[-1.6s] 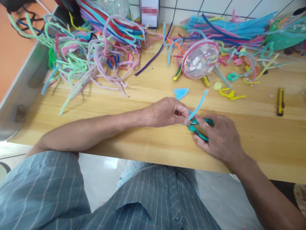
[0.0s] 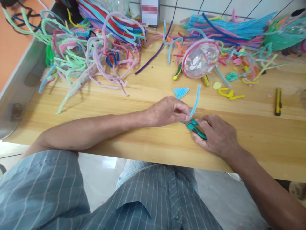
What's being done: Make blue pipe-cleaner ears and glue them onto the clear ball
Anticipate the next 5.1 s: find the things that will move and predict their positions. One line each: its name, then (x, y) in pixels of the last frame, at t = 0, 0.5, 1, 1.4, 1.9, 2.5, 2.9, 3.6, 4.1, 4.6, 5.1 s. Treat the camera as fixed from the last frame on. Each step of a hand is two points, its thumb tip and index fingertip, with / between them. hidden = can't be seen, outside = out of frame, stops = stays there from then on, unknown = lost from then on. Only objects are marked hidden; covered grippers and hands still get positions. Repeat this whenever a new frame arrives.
green-handled pliers: (192, 125) (194, 124) (206, 116) (203, 117) (201, 117) (200, 119) (220, 115) (248, 120) (252, 119) stops
blue pipe-cleaner ear: hidden hidden (194, 105) (195, 101) (197, 101) (196, 103) (195, 105) (196, 103) (193, 111) (196, 115) (198, 115)
light blue pipe-cleaner strand: (197, 102) (207, 105) (242, 98) (237, 98) (235, 99) (221, 89) (230, 99) (211, 106) (224, 122) (241, 142) (241, 142)
left hand: (189, 119)/(188, 122) (192, 119)/(188, 119) (200, 107)/(183, 110) (196, 112)/(186, 120) (193, 113)/(185, 124) (192, 117)/(185, 127) (190, 115)/(183, 126) (189, 113)/(184, 122) (184, 119)/(177, 122) (183, 123)/(175, 124) (191, 117)/(173, 121)
right hand: (194, 129)/(194, 123) (195, 127)/(195, 121) (208, 123)/(205, 114) (204, 123)/(201, 116) (199, 125)/(200, 113) (200, 127)/(198, 114) (220, 125)/(222, 110) (230, 124)/(238, 112) (198, 114)/(195, 116) (264, 82)/(273, 75) (192, 117)/(190, 116)

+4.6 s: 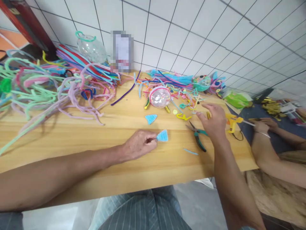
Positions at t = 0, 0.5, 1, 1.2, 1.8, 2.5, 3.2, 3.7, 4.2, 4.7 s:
green-handled pliers: (197, 134) (197, 134) (197, 134) (197, 134) (197, 134) (197, 134) (197, 133) (215, 136) (190, 138) (190, 138)
blue pipe-cleaner ear: (163, 136) (164, 136) (163, 141) (163, 142) (163, 143) (167, 141) (168, 144) (163, 142) (164, 139) (165, 139)
light blue pipe-cleaner strand: (191, 152) (191, 152) (188, 149) (202, 131) (199, 113) hidden hidden hidden hidden hidden
left hand: (154, 144)/(148, 146) (159, 138)/(146, 144) (159, 140)/(145, 144) (159, 140)/(145, 144) (159, 140)/(146, 145) (163, 142)/(156, 142) (162, 167)/(167, 150) (158, 147)/(160, 147) (162, 161)/(165, 147) (162, 162)/(165, 148)
right hand: (196, 111)/(199, 107) (160, 138)/(159, 137) (189, 151)/(190, 155) (204, 132)/(201, 134) (204, 115)/(202, 116) (166, 137)/(166, 137) (193, 138)/(201, 126) (214, 140)/(203, 129) (180, 135)/(181, 132) (177, 136)/(178, 133)

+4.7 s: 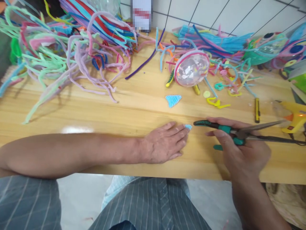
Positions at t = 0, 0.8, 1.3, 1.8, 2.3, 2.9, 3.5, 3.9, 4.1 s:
green-handled pliers: (232, 134) (223, 135) (218, 136) (226, 138) (264, 133) (234, 132) (242, 131) stops
blue pipe-cleaner ear: (188, 128) (187, 128) (184, 129) (187, 128) (187, 131) (186, 130) (191, 116) (184, 120) (185, 119)
left hand: (181, 153)/(186, 138) (181, 153)/(185, 139) (181, 153)/(184, 141) (181, 153)/(184, 140) (183, 151)/(187, 134) (184, 134)/(177, 131) (189, 119)/(183, 125) (188, 117)/(180, 122) (188, 116)/(181, 121)
right hand: (210, 127)/(210, 123) (206, 130)/(208, 125) (202, 132)/(203, 126) (208, 132)/(209, 127) (236, 124)/(237, 119) (218, 128)/(225, 119) (195, 113)/(194, 116) (186, 116)/(185, 117) (187, 115)/(187, 116)

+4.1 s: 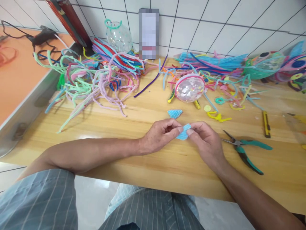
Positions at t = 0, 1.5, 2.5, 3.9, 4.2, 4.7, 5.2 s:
blue pipe-cleaner ear: (184, 132) (186, 137) (187, 141) (185, 132) stops
left hand: (185, 130)/(181, 134) (187, 135)/(180, 137) (184, 139)/(181, 142) (187, 128)/(176, 133) (186, 128)/(174, 136) (186, 131)/(176, 135) (184, 140)/(176, 141)
right hand: (186, 129)/(187, 130) (185, 134)/(184, 135) (184, 138)/(184, 140) (181, 135)/(185, 138) (183, 136)/(185, 139) (184, 134)/(185, 136) (184, 132)/(185, 128)

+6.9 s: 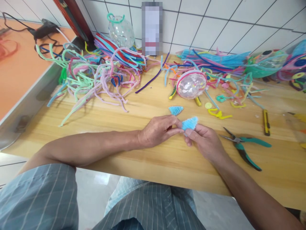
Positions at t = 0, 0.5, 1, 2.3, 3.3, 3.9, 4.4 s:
blue pipe-cleaner ear: (190, 124) (191, 124) (190, 123) (188, 120) (186, 124) (197, 119) (191, 120)
left hand: (183, 132)/(180, 130) (183, 131)/(180, 130) (181, 131)/(183, 128) (189, 127)/(180, 129) (189, 131)/(179, 133) (173, 115)/(177, 109) (186, 131)/(182, 128)
right hand: (184, 130)/(184, 136) (183, 130)/(184, 138) (186, 129)/(183, 136) (187, 128)/(187, 137) (185, 130)/(187, 139) (196, 123)/(197, 130) (193, 125)/(189, 133)

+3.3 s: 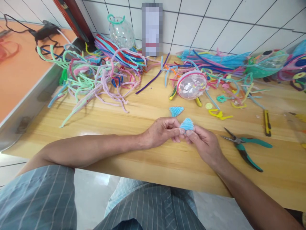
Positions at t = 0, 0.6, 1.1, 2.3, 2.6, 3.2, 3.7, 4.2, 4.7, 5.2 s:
blue pipe-cleaner ear: (187, 125) (197, 120) (192, 120) (200, 121) (197, 123) (227, 75) (216, 76) (212, 77) (202, 72) (187, 70)
left hand: (190, 132)/(180, 134) (174, 116)/(178, 109) (187, 131)/(183, 129) (182, 135)/(174, 125) (202, 134)/(185, 128) (205, 96)/(201, 67) (197, 98)/(195, 74) (197, 98)/(195, 74) (196, 76)/(195, 74) (184, 74)/(180, 79)
right hand: (186, 131)/(188, 140) (196, 123)/(198, 130) (193, 125)/(189, 133) (203, 122)/(197, 126) (199, 127)/(195, 129) (225, 81)/(226, 90) (211, 78)/(212, 86) (210, 78)/(211, 85) (203, 74)/(202, 77) (191, 87)/(195, 75)

